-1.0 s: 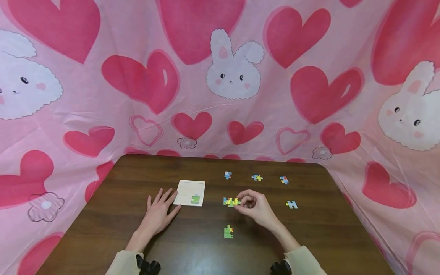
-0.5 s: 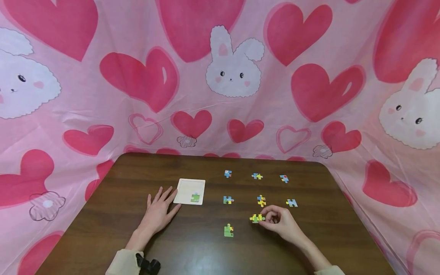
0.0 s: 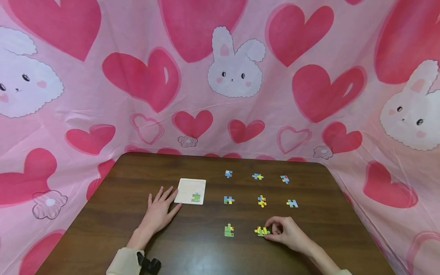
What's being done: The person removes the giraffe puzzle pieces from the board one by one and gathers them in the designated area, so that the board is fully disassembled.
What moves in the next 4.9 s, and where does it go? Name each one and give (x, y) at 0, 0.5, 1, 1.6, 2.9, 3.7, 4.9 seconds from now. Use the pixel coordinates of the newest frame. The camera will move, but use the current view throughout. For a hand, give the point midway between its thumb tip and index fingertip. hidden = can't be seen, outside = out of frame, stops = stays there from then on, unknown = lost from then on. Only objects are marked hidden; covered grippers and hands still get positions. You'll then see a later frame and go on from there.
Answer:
green corner puzzle piece: (196, 198) (196, 198) (196, 198) (196, 198) (194, 198) (196, 196) (254, 202)
right hand: (266, 236) (247, 212) (210, 197) (196, 202) (193, 201) (195, 199) (255, 205)

